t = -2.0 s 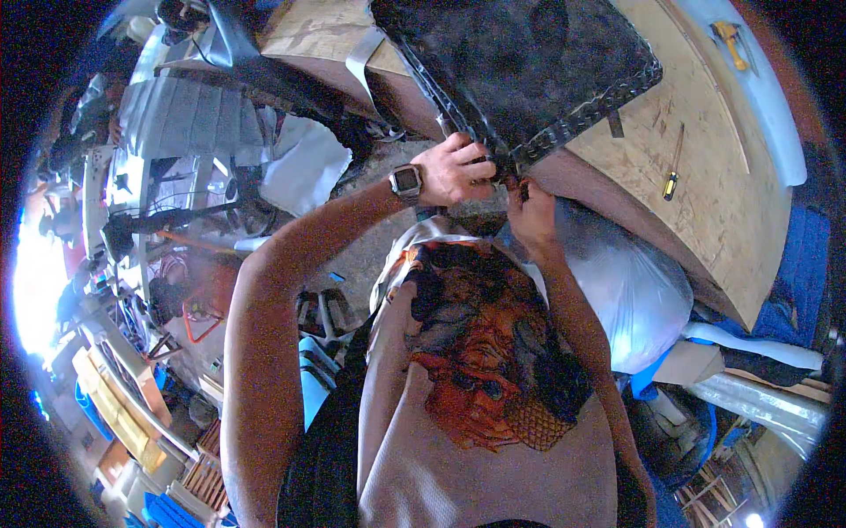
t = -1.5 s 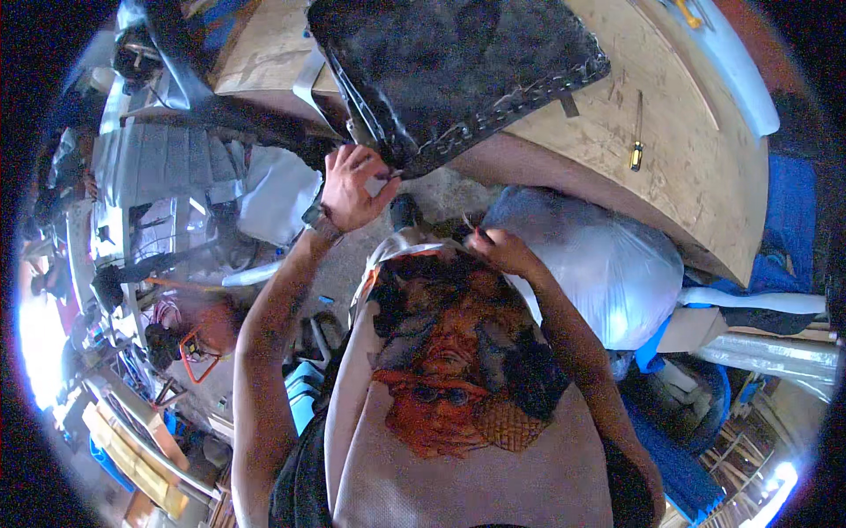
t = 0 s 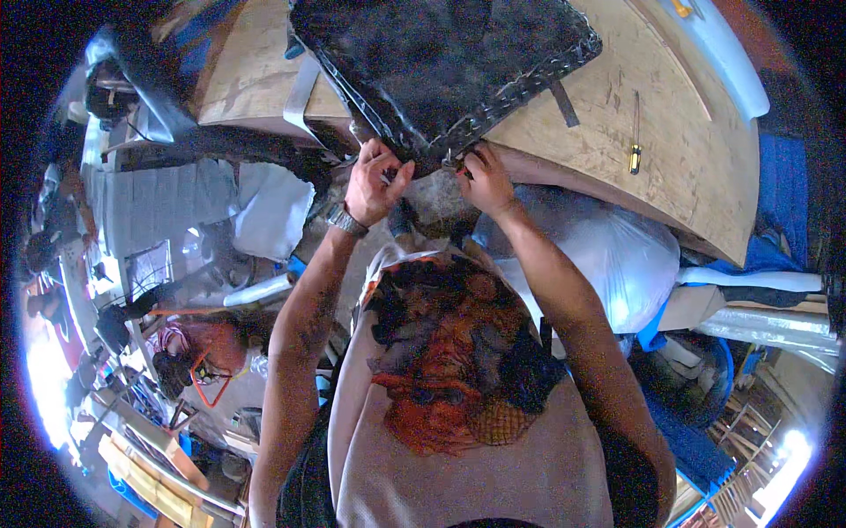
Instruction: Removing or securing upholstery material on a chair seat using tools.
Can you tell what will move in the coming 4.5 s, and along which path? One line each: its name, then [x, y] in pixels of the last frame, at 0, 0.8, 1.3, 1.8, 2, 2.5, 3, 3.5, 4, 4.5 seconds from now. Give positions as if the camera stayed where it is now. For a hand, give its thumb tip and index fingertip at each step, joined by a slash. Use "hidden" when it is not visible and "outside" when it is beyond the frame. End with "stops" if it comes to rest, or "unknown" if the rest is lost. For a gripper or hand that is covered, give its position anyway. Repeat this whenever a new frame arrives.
black upholstered chair seat: [439, 55] [422, 61] [420, 58] [421, 59] [413, 59] stops
red-handled pliers: [464, 169] [411, 194] [408, 206] [409, 177] [407, 180] [401, 190] [404, 207] [415, 196] [421, 169] [403, 186]
left hand: [410, 171]/[395, 172] [357, 161]/[342, 162] [359, 162]/[345, 160] [363, 161]/[349, 159] [358, 163]/[344, 161] stops
right hand: [458, 171]/[465, 163] [412, 166]/[399, 191] [397, 216]/[404, 227] [390, 178]/[402, 179] [397, 182]/[404, 181] [400, 164]/[390, 189] [392, 208]/[395, 215] [424, 173]/[404, 194] [411, 172]/[423, 171] [419, 159]/[407, 186]

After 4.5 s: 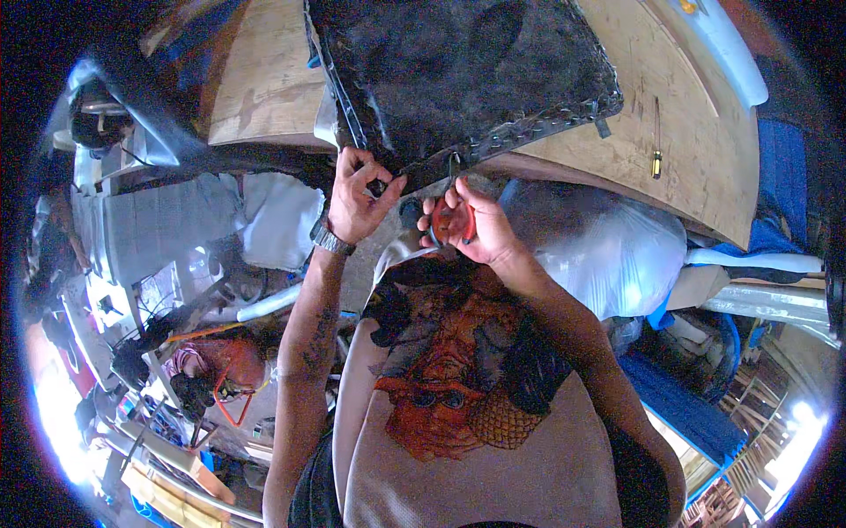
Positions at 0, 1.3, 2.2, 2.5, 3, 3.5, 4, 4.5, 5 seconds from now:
black upholstered chair seat: [452, 71] [453, 65] [447, 32] [482, 36] [466, 45] [451, 56] [448, 58] [445, 62] [450, 56]
red-handled pliers: [453, 205] [468, 203] [405, 167] [495, 231] [476, 225] [459, 198] [475, 192] [468, 183] [469, 224]
left hand: [401, 183]/[386, 178] [417, 153]/[396, 144] [391, 152]/[375, 130] [426, 124]/[401, 116] [420, 149]/[400, 139] [425, 173]/[409, 171] [408, 163]/[401, 158] [407, 179]/[411, 173] [403, 182]/[406, 177]
right hand: [467, 176]/[458, 206] [473, 185]/[459, 207] [427, 190]/[429, 182] [486, 241]/[488, 238] [471, 219]/[465, 215] [467, 171]/[448, 192] [477, 159]/[449, 179] [463, 157]/[450, 183] [456, 226]/[458, 234]

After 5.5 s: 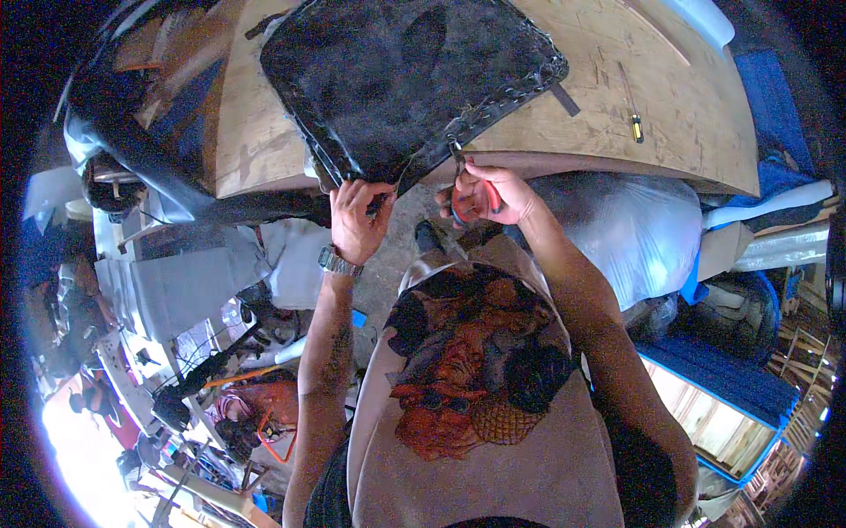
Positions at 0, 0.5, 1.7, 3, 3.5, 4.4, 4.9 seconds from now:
red-handled pliers: [468, 187] [461, 167] [460, 184] [457, 191] [457, 209] [464, 163] [455, 196]
left hand: [390, 197]/[388, 190] [390, 196]/[389, 191] [389, 201]/[388, 194] [390, 166]/[378, 165] [394, 167]/[380, 164] [396, 174]/[378, 170] [379, 184]/[361, 179]
right hand: [471, 160]/[460, 188] [452, 168]/[460, 172] [464, 149]/[463, 174] [455, 161]/[440, 185] [447, 215]/[451, 206] [455, 169]/[464, 167] [445, 203]/[453, 213]

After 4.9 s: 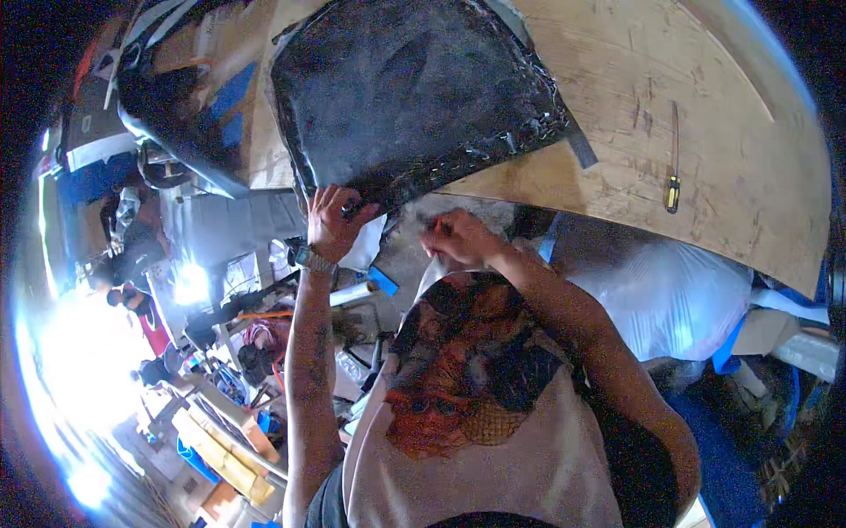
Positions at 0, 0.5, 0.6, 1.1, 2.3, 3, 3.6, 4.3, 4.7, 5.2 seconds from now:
black upholstered chair seat: [410, 103] [404, 102] [403, 103] [394, 109] [390, 113] stops
red-handled pliers: [436, 232] [448, 232] [433, 233] [427, 207] [433, 205] [427, 227] [421, 236] [407, 234] [442, 231] [449, 227]
left hand: [371, 207]/[355, 201] [342, 216]/[334, 211] [347, 213]/[338, 204] [366, 195]/[357, 191] stops
right hand: [420, 240]/[433, 247] [437, 251]/[441, 254] [429, 233]/[423, 248] [420, 217]/[432, 206] [421, 208]/[428, 208] [429, 201]/[419, 223] [412, 233]/[422, 225] [392, 238]/[413, 238] [445, 212]/[433, 233] [456, 205]/[441, 233]

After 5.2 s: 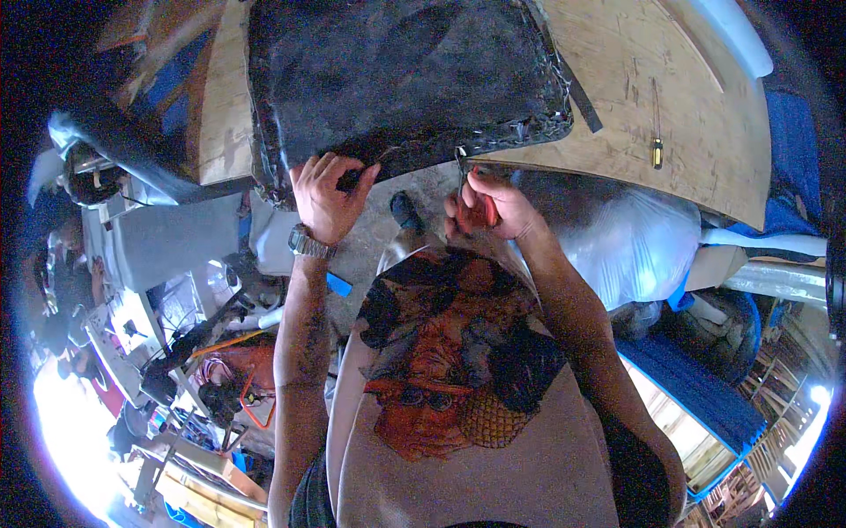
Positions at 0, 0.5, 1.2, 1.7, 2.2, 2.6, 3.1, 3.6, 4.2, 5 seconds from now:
red-handled pliers: [473, 195] [445, 193] [461, 206] [464, 204] [452, 198] [463, 191] [461, 162] [461, 190] [447, 222] [467, 177]
left hand: [374, 168]/[356, 170] [371, 170]/[355, 171] [423, 157]/[386, 148] [419, 150]/[397, 148] [417, 151]/[395, 149] [418, 150]/[396, 150] [419, 149]/[397, 149] [418, 151]/[398, 150] [417, 149]/[397, 146] [412, 150]/[394, 147]
right hand: [477, 172]/[465, 203] [432, 190]/[450, 197] [447, 226]/[447, 214] [465, 190]/[452, 218] [440, 201]/[452, 198] [464, 171]/[448, 195] [447, 166]/[455, 189] [467, 166]/[445, 188] [439, 221]/[434, 231] [455, 176]/[468, 175]

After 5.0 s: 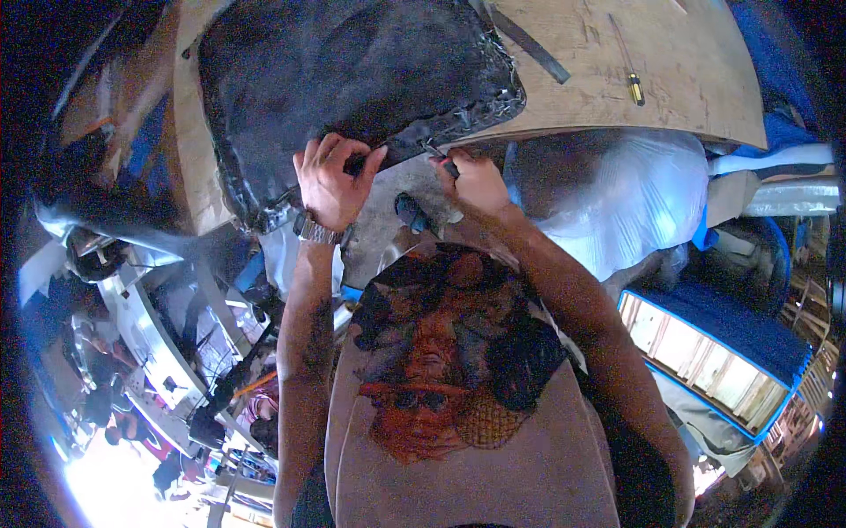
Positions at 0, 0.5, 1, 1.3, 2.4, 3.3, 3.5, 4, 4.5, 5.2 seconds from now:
red-handled pliers: [446, 164] [469, 199] [469, 179] [464, 159] [465, 165] [466, 198] [473, 178] [471, 153] [481, 175] [472, 153]
left hand: [380, 152]/[363, 154] [423, 139]/[392, 127] [423, 133]/[403, 129] [421, 132]/[402, 131] [418, 127]/[400, 129] [417, 128]/[399, 131] [413, 130]/[398, 132] [410, 132]/[397, 135] [409, 133]/[397, 136] [404, 137]/[394, 138]
right hand: [433, 166]/[447, 162] [469, 184]/[461, 204] [469, 154]/[460, 189] [453, 157]/[470, 160] [468, 136]/[444, 168] [460, 198]/[452, 207] [479, 155]/[466, 180] [456, 157]/[463, 168] [482, 154]/[467, 176] [470, 153]/[483, 150]

